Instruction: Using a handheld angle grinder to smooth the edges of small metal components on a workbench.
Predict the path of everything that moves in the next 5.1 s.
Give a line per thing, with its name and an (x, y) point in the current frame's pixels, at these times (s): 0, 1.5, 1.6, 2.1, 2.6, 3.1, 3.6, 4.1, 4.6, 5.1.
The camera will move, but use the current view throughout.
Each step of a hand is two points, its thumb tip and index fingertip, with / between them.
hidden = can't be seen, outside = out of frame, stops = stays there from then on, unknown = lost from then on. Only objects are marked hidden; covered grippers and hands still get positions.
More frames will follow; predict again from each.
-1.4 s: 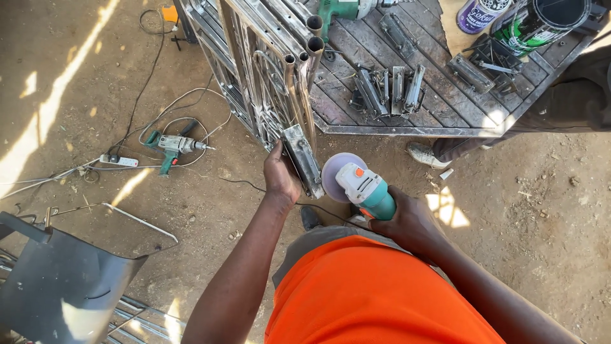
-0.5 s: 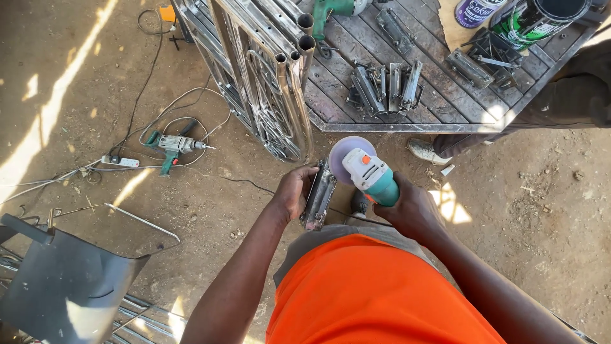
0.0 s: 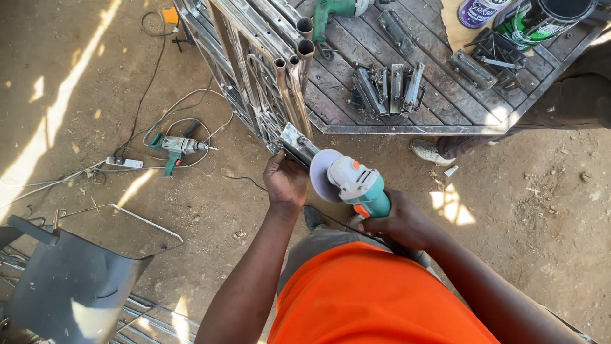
teal and white angle grinder: (359, 186) (324, 183) (323, 183) (335, 190) (331, 193) (325, 193) (331, 207) (327, 195) (341, 199) (376, 178)
welded metal bracket: (302, 149) (293, 156) (292, 156) (283, 154) (286, 164) (283, 164) (271, 164) (289, 167) (293, 165) (315, 172)
left hand: (282, 151)/(287, 146) (273, 168)/(273, 146) (270, 167)/(270, 147) (257, 156)/(254, 143) (265, 162)/(266, 153) (261, 164)/(261, 157) (243, 160)/(243, 152) (269, 168)/(270, 161) (273, 161)/(272, 155) (302, 153)/(303, 144)
right hand: (360, 226)/(365, 208) (328, 222)/(331, 205) (327, 223)/(329, 205) (340, 228)/(345, 209) (336, 229)/(341, 210) (331, 229)/(337, 209) (341, 242)/(345, 219) (333, 232)/(339, 209) (348, 235)/(352, 214) (381, 214)/(383, 197)

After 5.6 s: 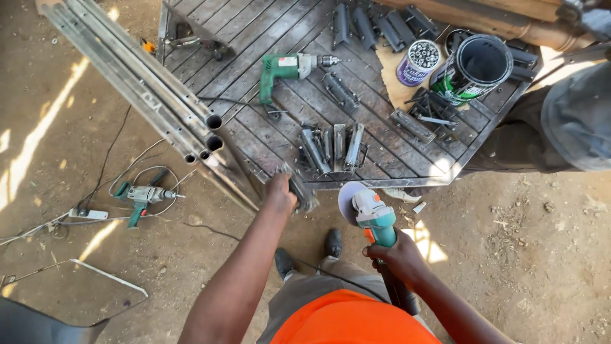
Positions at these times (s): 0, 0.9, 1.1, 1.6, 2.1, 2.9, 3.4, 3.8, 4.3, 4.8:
teal and white angle grinder: (376, 218) (405, 212) (407, 212) (425, 210) (380, 208) (299, 253) (279, 264) (271, 265) (269, 280) (262, 283)
welded metal bracket: (298, 188) (322, 91) stops
welded metal bracket: (354, 146) (354, 146) (357, 139) (344, 143) (290, 185) (258, 275) (235, 298) (231, 280) (219, 258) (203, 238)
left hand: (291, 176)/(289, 176) (332, 149)/(322, 144) (362, 142)/(351, 140) (340, 154)/(337, 150) (307, 183)/(292, 177) (254, 250)/(262, 255) (235, 274)/(243, 278) (224, 263)/(235, 264) (203, 248)/(217, 244) (186, 241)/(194, 229)
right hand: (365, 253)/(373, 242) (391, 240)/(401, 234) (390, 239)/(401, 233) (403, 235)/(412, 235) (363, 241)/(371, 234) (306, 286)/(318, 257) (291, 292)/(295, 261) (281, 300)/(289, 269) (276, 317)/(289, 284) (270, 323)/(277, 291)

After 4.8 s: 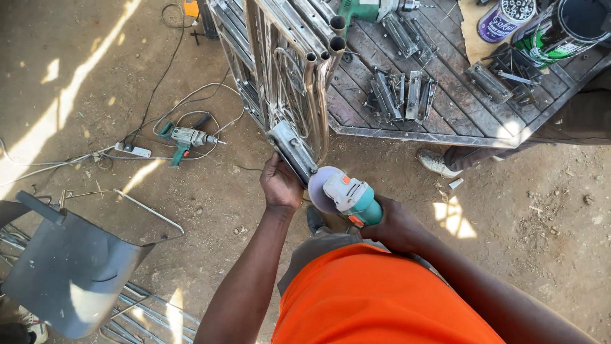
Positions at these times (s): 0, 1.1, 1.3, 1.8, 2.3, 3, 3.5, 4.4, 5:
teal and white angle grinder: (352, 199) (341, 185) (350, 180) (342, 191) (338, 186) (348, 191) (350, 182) (348, 170) (346, 166)
welded metal bracket: (294, 153) (287, 148) (288, 152) (291, 169) (291, 173) (299, 181) (309, 197) (314, 197) (307, 191)
left hand: (277, 154)/(285, 143) (273, 157)/(276, 141) (269, 152)/(275, 136) (276, 166)/(284, 152) (274, 168)/(282, 155) (272, 167)/(284, 168) (270, 174)/(304, 179) (315, 212)/(318, 196) (306, 211)/(312, 194)
right hand: (361, 233)/(364, 210) (348, 226)/(350, 211) (356, 221)/(358, 204) (352, 225)/(354, 203) (347, 223)/(350, 204) (354, 225)/(366, 198) (352, 217)/(369, 194) (358, 198)/(367, 173) (357, 196)/(364, 171)

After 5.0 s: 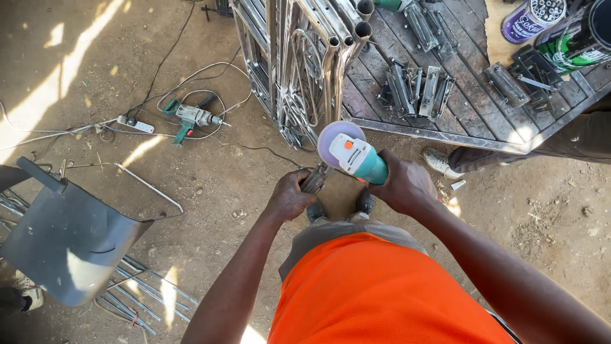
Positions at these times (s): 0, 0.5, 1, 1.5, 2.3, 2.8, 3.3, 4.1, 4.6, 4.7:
teal and white angle grinder: (358, 159) (356, 168) (348, 177) (349, 188) (356, 187) (361, 187) (364, 190) (364, 187) (381, 169) (377, 174)
welded metal bracket: (314, 181) (307, 183) (310, 176) (296, 155) (288, 159) (294, 163) (299, 154) (313, 150) (319, 167) (318, 163)
left hand: (312, 201)/(319, 184) (313, 171)/(305, 160) (294, 145)/(303, 153) (303, 150)/(295, 147) (283, 153)/(279, 159) (291, 160)/(285, 165) (262, 150)/(287, 146) (263, 155)/(319, 161) (298, 151)/(311, 156) (303, 152)/(310, 158)
right hand: (366, 189)/(376, 165) (363, 198)/(376, 173) (359, 208)/(368, 182) (363, 216)/(371, 190) (365, 219)/(376, 193) (369, 217)/(382, 194) (370, 222)/(384, 197) (371, 221)/(380, 193) (389, 206)/(395, 175) (384, 211)/(390, 179)

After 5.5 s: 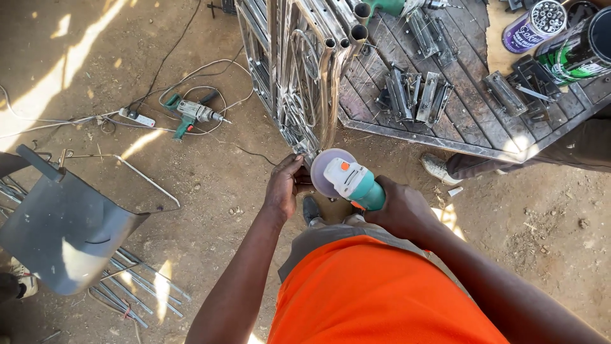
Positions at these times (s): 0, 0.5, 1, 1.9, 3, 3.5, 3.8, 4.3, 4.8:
teal and white angle grinder: (355, 183) (397, 169) (401, 164) (388, 171) (330, 190) (323, 192) (320, 199) (319, 192) (316, 190)
welded metal bracket: (306, 159) (303, 162) (200, 157) (283, 172) (291, 204) (279, 217) (273, 217) (275, 204) (275, 203)
left hand: (300, 156)/(306, 162) (300, 190)/(295, 164) (195, 180)/(190, 142) (272, 147)/(277, 152) (281, 180)/(286, 177) (274, 193)/(276, 196) (270, 195)/(272, 198) (279, 206)/(277, 204) (283, 207)/(281, 204)
right hand: (357, 219)/(371, 189) (389, 205)/(401, 187) (395, 200)/(407, 185) (383, 209)/(394, 190) (336, 222)/(349, 197) (330, 224)/(343, 199) (329, 231)/(341, 202) (326, 223)/(340, 199) (325, 221)/(338, 196)

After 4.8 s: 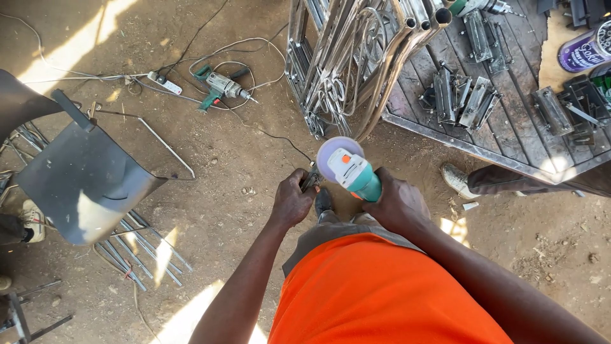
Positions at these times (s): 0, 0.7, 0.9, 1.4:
teal and white angle grinder: (354, 174) (360, 169) (365, 166) (365, 164)
welded metal bracket: (309, 182) (308, 193) (306, 191) (308, 198)
left hand: (316, 187)/(314, 183) (301, 177)/(303, 178) (298, 173)/(303, 174) (304, 178)/(309, 179)
right hand: (359, 206)/(375, 184) (361, 201)/(375, 181) (362, 198)/(378, 179) (366, 195)/(379, 172)

